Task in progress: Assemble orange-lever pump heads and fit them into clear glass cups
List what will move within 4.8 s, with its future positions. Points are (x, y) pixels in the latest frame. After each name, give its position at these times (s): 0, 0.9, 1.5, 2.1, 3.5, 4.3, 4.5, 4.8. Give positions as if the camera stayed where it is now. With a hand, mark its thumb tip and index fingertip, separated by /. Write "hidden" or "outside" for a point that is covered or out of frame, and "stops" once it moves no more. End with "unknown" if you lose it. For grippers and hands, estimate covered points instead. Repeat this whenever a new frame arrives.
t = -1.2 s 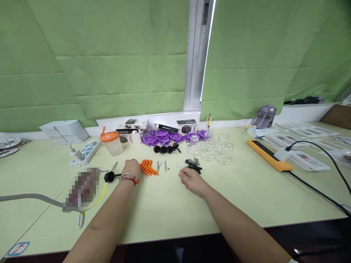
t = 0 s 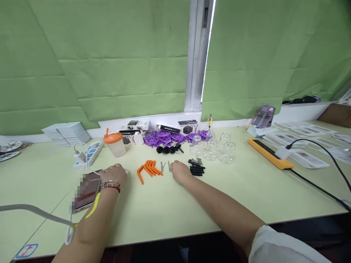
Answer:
black pump head with metal stem: hidden (142, 167) (162, 188) (161, 183) (162, 183) stops
left hand: (125, 172)/(118, 169) (144, 169)/(144, 161) (167, 194)/(169, 185) (166, 188)/(164, 184) (167, 189)/(166, 185) (162, 188)/(167, 178) (162, 190)/(169, 176) (166, 178)/(169, 177)
right hand: (173, 171)/(172, 172) (187, 168)/(187, 168) (188, 182)/(188, 178) (187, 180)/(187, 177) (186, 177)/(188, 181) stops

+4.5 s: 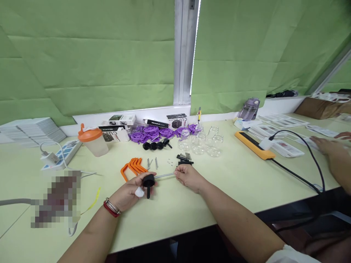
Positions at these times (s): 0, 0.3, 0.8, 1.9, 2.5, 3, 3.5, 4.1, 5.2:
left hand: (146, 191)/(155, 175) (151, 177)/(155, 176) stops

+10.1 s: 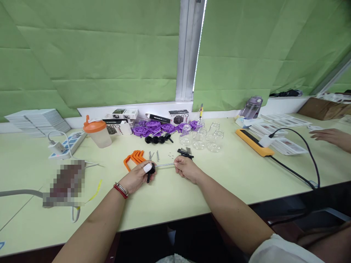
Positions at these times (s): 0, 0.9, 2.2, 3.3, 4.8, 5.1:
black pump head with metal stem: (152, 169) (152, 169) (153, 167) (153, 168) (135, 143) (137, 142)
left hand: (153, 164)/(155, 166) (153, 165)/(155, 166) (154, 165)/(155, 164) (153, 165)/(156, 164) (136, 136)/(133, 135) (138, 140)/(136, 140)

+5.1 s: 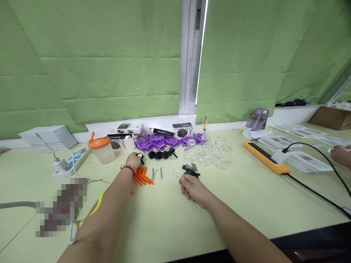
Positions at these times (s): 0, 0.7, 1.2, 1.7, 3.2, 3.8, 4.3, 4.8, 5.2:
short black plastic tube: hidden hidden hidden hidden (193, 186) (187, 183) (177, 181) (166, 183) (168, 185)
left hand: (142, 155)/(140, 154) (130, 165)/(132, 163) (129, 181)/(135, 176) (127, 180)/(121, 174) (127, 176)/(117, 173) (162, 188)/(158, 170) (168, 190)/(168, 175) (171, 184)/(170, 180) (169, 186)/(174, 181)
right hand: (181, 178)/(180, 185) (183, 176)/(182, 183) (180, 181)/(182, 187) (174, 196)/(173, 187) (171, 199)/(169, 182) (189, 186)/(191, 183) (181, 184)/(182, 188) (184, 173)/(182, 174) (191, 177)/(191, 169)

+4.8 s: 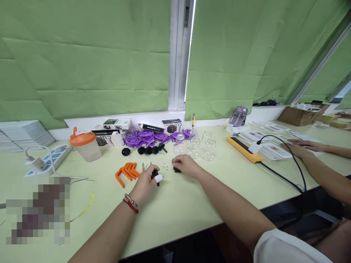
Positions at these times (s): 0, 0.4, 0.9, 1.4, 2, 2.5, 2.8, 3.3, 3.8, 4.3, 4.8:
left hand: (162, 177)/(160, 173) (160, 179)/(164, 174) (159, 179)/(163, 174) (160, 179)/(163, 173) (163, 181)/(164, 171) (163, 183)/(164, 172) (164, 181)/(164, 181) (162, 182)/(165, 180) (163, 182)/(164, 181) stops
right hand: (174, 166)/(172, 167) (180, 170)/(180, 163) (178, 174)/(177, 164) (179, 163)/(179, 161) (179, 163)/(176, 162) (178, 163)/(175, 161) (178, 163)/(175, 163) (178, 164)/(175, 163) (179, 163)/(176, 164) (175, 161)/(172, 161) (165, 175)/(162, 176)

